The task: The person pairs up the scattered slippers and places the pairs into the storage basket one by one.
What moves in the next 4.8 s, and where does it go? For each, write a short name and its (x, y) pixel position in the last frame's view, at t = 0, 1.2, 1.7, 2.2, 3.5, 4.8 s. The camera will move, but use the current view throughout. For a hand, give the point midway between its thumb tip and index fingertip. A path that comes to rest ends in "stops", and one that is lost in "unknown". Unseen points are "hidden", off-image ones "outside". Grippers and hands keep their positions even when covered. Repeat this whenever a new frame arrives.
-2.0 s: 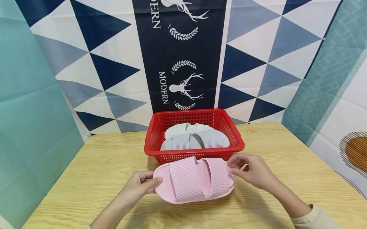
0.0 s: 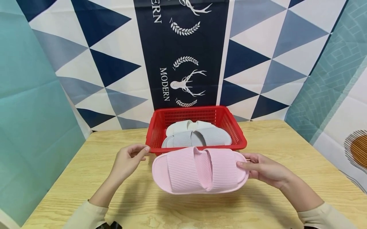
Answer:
nested pair of pink slippers: hidden hidden hidden (202, 148) (204, 122) (196, 107)
left hand: (155, 149) (151, 131) (153, 131) stops

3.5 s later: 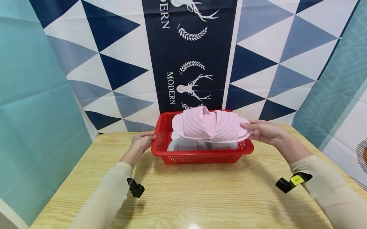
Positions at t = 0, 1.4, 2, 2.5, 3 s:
nested pair of pink slippers: (211, 126) (202, 110) (199, 115) (198, 117) hidden
right hand: (246, 124) (232, 105) (225, 107) (221, 110) unknown

